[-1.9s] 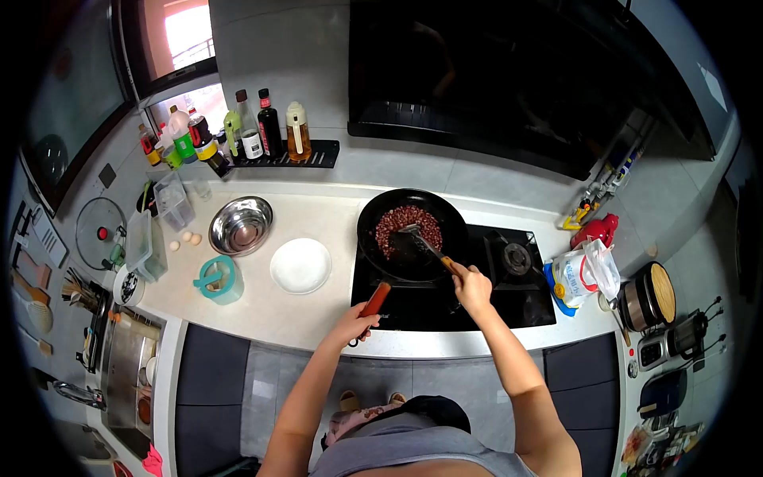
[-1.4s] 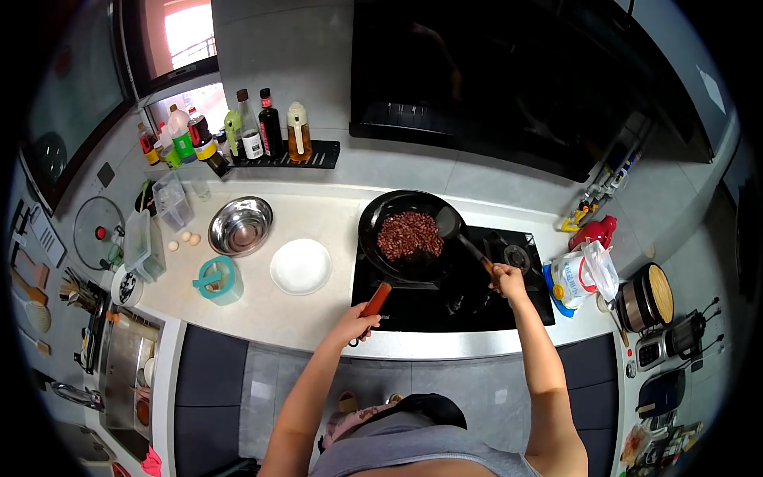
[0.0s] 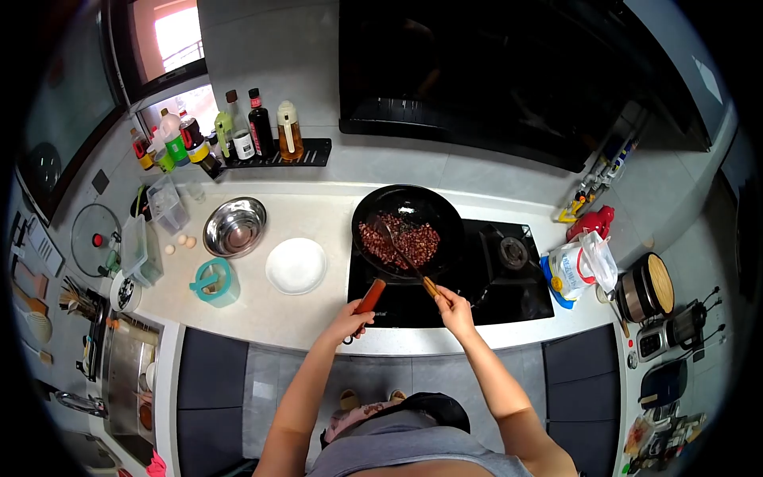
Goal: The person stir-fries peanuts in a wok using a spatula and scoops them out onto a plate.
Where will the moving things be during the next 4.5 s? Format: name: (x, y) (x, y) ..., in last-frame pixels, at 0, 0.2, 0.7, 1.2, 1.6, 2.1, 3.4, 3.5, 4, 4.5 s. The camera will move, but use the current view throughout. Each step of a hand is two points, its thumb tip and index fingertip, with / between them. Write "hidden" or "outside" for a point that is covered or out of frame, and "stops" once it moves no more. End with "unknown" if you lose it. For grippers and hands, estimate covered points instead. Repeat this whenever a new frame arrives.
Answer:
metal spatula with wooden handle: (409, 262) (441, 253) (412, 262) (470, 265) (421, 247) (479, 266) (447, 270) (460, 282) (430, 235) (450, 261)
right hand: (438, 295)/(439, 287) (464, 287)/(465, 279) (445, 302)/(446, 291) (507, 288)/(509, 275) (447, 270)/(446, 259) (511, 284)/(504, 272) (486, 294)/(487, 280) (499, 303)/(499, 289) (451, 267)/(451, 251) (480, 287)/(475, 274)

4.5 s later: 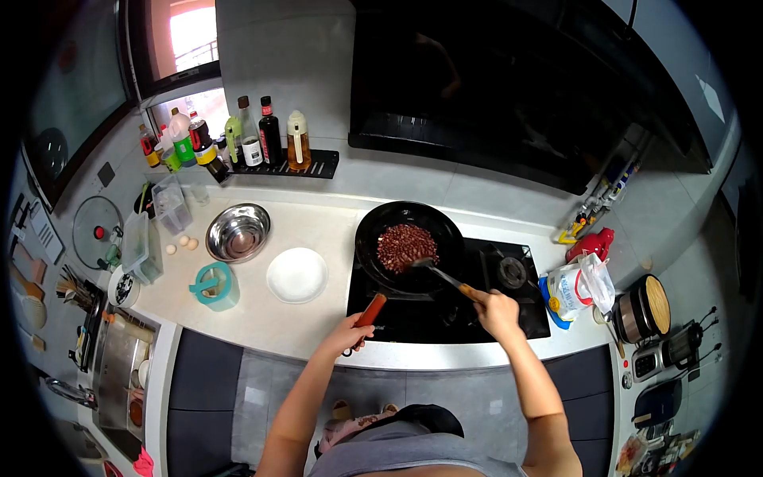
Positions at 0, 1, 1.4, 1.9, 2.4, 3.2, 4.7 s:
metal spatula with wooden handle: (451, 279) (421, 265) (462, 305) (435, 255) (443, 278) (453, 265) (421, 270)
right hand: (479, 305)/(475, 293) (448, 288)/(447, 289) (499, 326)/(499, 311) (453, 289)/(456, 274) (470, 305)/(463, 289) (477, 292)/(475, 278) (447, 292)/(444, 279)

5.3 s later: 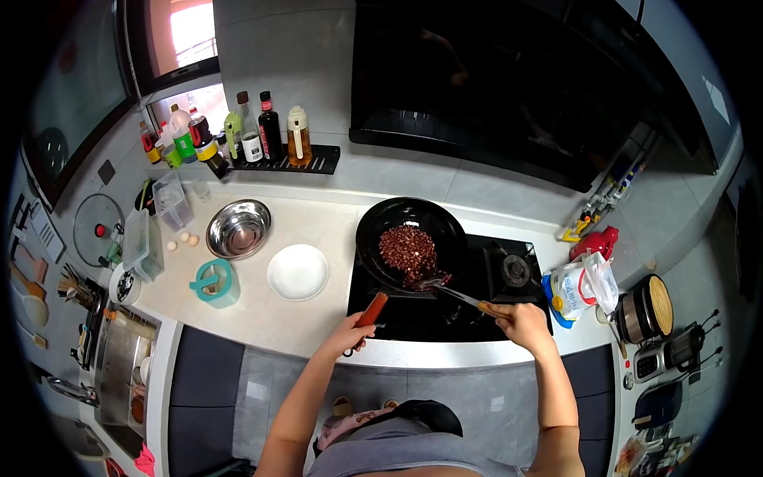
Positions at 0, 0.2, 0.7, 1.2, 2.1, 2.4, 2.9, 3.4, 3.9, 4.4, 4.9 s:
metal spatula with wooden handle: (466, 298) (428, 268) (460, 295) (442, 266) (453, 256) (478, 290) (448, 259) (440, 265) (479, 288) (431, 255) (480, 287)
right hand: (501, 320)/(494, 306) (454, 293)/(448, 280) (492, 318)/(486, 304) (459, 297)/(454, 279) (475, 289)/(474, 273) (510, 313)/(507, 298) (470, 291)/(472, 281) (457, 274)/(450, 275) (515, 310)/(513, 296) (450, 284)/(448, 269) (510, 308)/(504, 297)

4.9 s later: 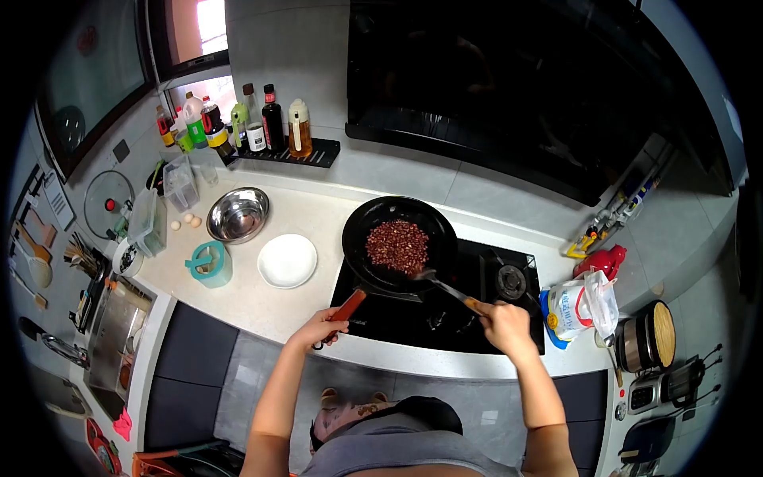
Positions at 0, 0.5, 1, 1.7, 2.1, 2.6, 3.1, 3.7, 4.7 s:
metal spatula with wooden handle: (455, 293) (429, 263) (398, 262) (427, 266) (423, 281) (403, 258) (454, 298) (436, 267) (450, 300)
right hand: (486, 319)/(480, 306) (455, 302)/(456, 284) (419, 294)/(421, 280) (443, 275)/(438, 282) (457, 311)/(459, 296) (423, 289)/(419, 271) (485, 332)/(480, 313) (451, 305)/(453, 285) (482, 337)/(477, 318)

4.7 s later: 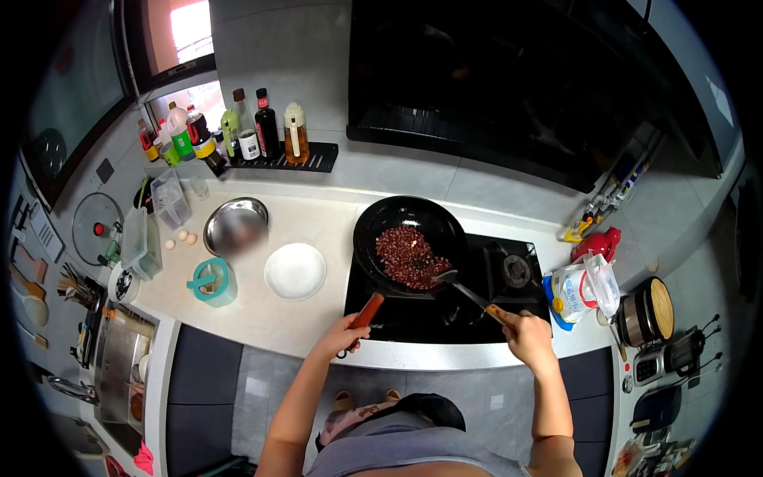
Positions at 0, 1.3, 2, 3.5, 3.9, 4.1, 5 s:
metal spatula with wooden handle: (476, 298) (428, 273) (425, 256) (424, 255) (470, 291) (454, 262) (430, 265)
right hand: (509, 331)/(503, 313) (455, 296)/(455, 290) (442, 285)/(442, 267) (449, 281)/(446, 279) (504, 315)/(499, 300) (478, 290)/(470, 274) (457, 290)/(453, 273)

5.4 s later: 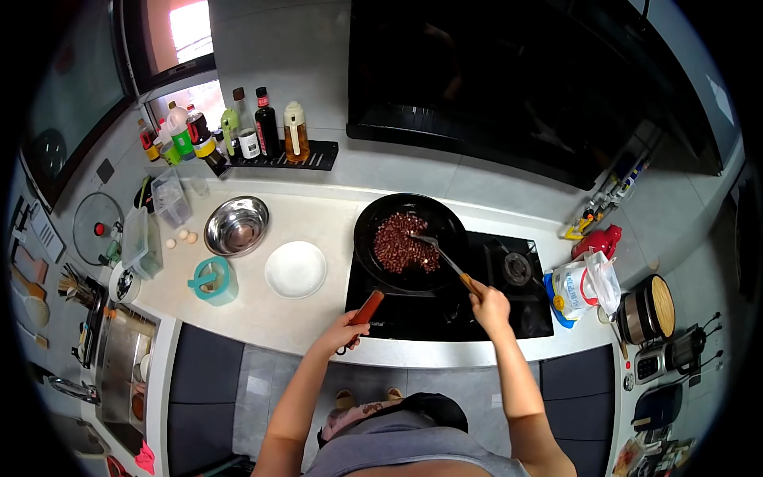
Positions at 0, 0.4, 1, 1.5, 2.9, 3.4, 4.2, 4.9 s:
metal spatula with wooden handle: (452, 264) (481, 283) (463, 294) (428, 253) (432, 283) (466, 271) (468, 250) (427, 257)
right hand: (473, 296)/(473, 281) (516, 307)/(507, 293) (500, 320)/(495, 305) (450, 284)/(452, 270) (465, 310)/(459, 294) (489, 306)/(489, 288) (490, 282)/(495, 272) (455, 285)/(453, 280)

